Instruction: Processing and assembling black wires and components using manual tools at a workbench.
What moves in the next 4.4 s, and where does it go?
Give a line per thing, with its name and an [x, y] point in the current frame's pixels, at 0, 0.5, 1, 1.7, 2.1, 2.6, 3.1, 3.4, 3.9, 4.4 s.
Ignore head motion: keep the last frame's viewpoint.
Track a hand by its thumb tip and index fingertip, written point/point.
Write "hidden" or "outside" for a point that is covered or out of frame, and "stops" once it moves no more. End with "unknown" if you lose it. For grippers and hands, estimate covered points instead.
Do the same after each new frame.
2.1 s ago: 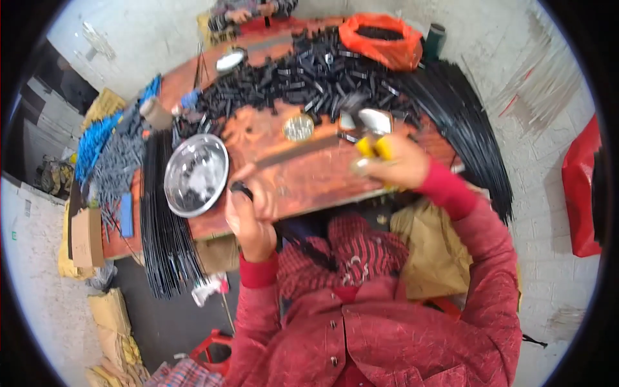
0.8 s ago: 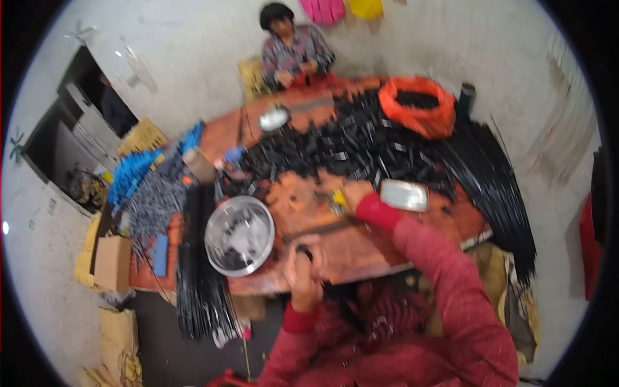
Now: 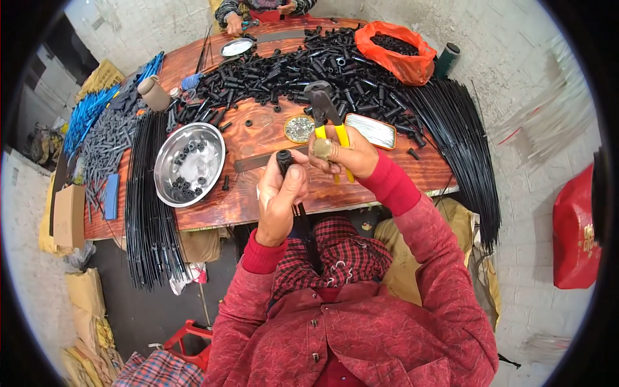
yellow-handled cutting pliers: [327, 121] [324, 180] [319, 203] [334, 135] [334, 135] [333, 133] [320, 142] [339, 184] [332, 179] [337, 169]
black rib assembly with plastic hub: [300, 215] [304, 228] [309, 241] [310, 233] [309, 232] [310, 232] [308, 231] [304, 232] stops
left hand: [293, 166]/[302, 159] [307, 176]/[311, 171] [311, 176]/[311, 176] [289, 175]/[302, 144] [292, 174]/[306, 149] [291, 175]/[308, 152] [287, 174]/[302, 143] [279, 174]/[296, 142] [282, 175]/[305, 156] [288, 173]/[310, 154]
right hand: [318, 142]/[317, 155] [332, 178]/[329, 167] [323, 200]/[332, 178] [319, 161]/[313, 169] [318, 161]/[313, 170] [317, 162]/[308, 165] [312, 165]/[311, 153] [343, 200]/[334, 195] [339, 196]/[344, 196] [349, 192]/[340, 189]

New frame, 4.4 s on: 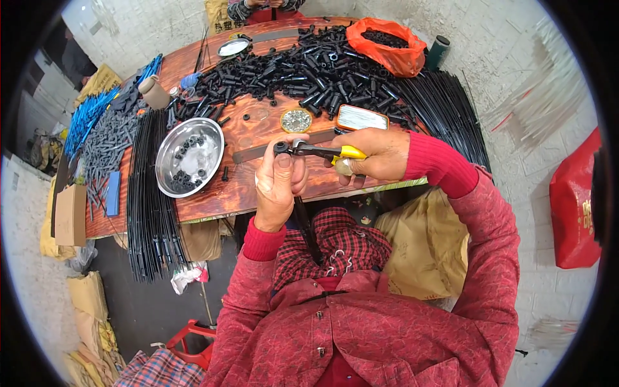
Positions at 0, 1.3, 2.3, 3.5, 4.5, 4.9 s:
yellow-handled cutting pliers: [331, 152] [320, 148] [354, 161] [365, 160] stops
black rib assembly with plastic hub: [301, 213] [289, 208] [302, 178] hidden hidden hidden
left hand: [283, 152]/[303, 136] [255, 148]/[283, 130] [312, 225]/[313, 210] [118, 197]/[115, 193] [185, 178]/[185, 170] [185, 182]/[187, 175]
right hand: [342, 170]/[333, 169] [330, 161]/[323, 146] [358, 170]/[361, 154] [407, 148]/[410, 141] [447, 147]/[450, 146] [453, 141]/[458, 141]

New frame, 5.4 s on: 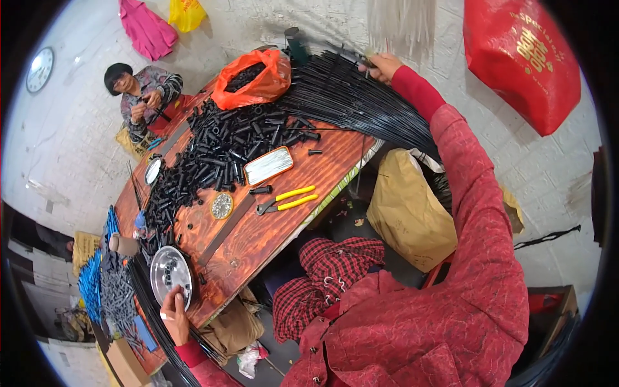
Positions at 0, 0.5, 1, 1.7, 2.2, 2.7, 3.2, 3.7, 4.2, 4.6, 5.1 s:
bunch of thin black ribs: [360, 60] [200, 105] [182, 227] [221, 251] [231, 182] [221, 251] stops
left hand: [179, 294]/[180, 288] [209, 280]/[211, 272] [225, 300]/[232, 288] [213, 255]/[220, 250] [175, 276]/[181, 268] [214, 258]/[223, 254] [218, 259]/[227, 255] [216, 256]/[217, 248] [218, 258]/[216, 251] [222, 257]/[222, 249] [221, 257]/[222, 252]
right hand: [362, 58]/[361, 73] [206, 122]/[202, 131] [196, 231]/[201, 240] [241, 248]/[235, 248] [227, 188]/[230, 193] [238, 246]/[233, 248] [240, 256]/[230, 256] [237, 254]/[231, 255] [233, 252]/[234, 256] [233, 256]/[244, 261] [236, 255]/[248, 261]

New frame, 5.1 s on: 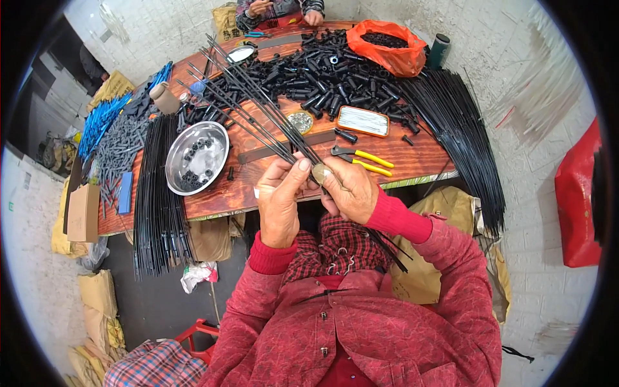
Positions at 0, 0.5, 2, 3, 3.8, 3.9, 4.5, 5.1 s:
bunch of thin black ribs: [304, 157] [304, 157] [315, 167] [315, 205] [318, 198] [320, 199] [305, 194] [298, 194]
single thin black rib: hidden hidden hidden hidden [471, 120] [477, 109] [358, 163] [323, 165]
left hand: [303, 163]/[303, 160] [303, 168]/[302, 169] [317, 168]/[322, 146] [296, 176]/[308, 172] [313, 182]/[326, 180] [311, 180]/[324, 179] [307, 184]/[324, 181] [304, 189]/[325, 179]
right hand: [321, 171]/[323, 185] [322, 171]/[318, 180] [333, 172]/[321, 196] [366, 178]/[364, 185] [469, 124]/[471, 130] [477, 109]/[475, 114] [363, 168]/[365, 171] [337, 200]/[334, 191]

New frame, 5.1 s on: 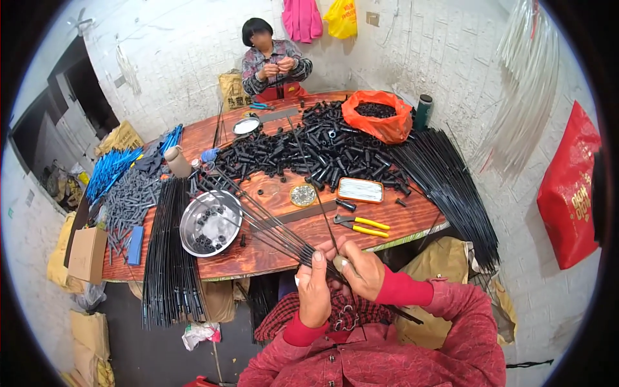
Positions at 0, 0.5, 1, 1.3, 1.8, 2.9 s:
bunch of thin black ribs: [309, 257] [332, 252] [331, 264] [338, 265] [344, 266] [338, 269]
left hand: [315, 253]/[332, 244] [334, 247]/[346, 237] [326, 272]/[314, 230] [336, 267]/[351, 245] [345, 270]/[357, 247] [344, 278]/[349, 271]
right hand: [343, 260]/[340, 253] [347, 257]/[340, 262] [351, 270]/[343, 284] [360, 274]/[346, 286] [357, 277]/[346, 289] [347, 279]/[339, 285]

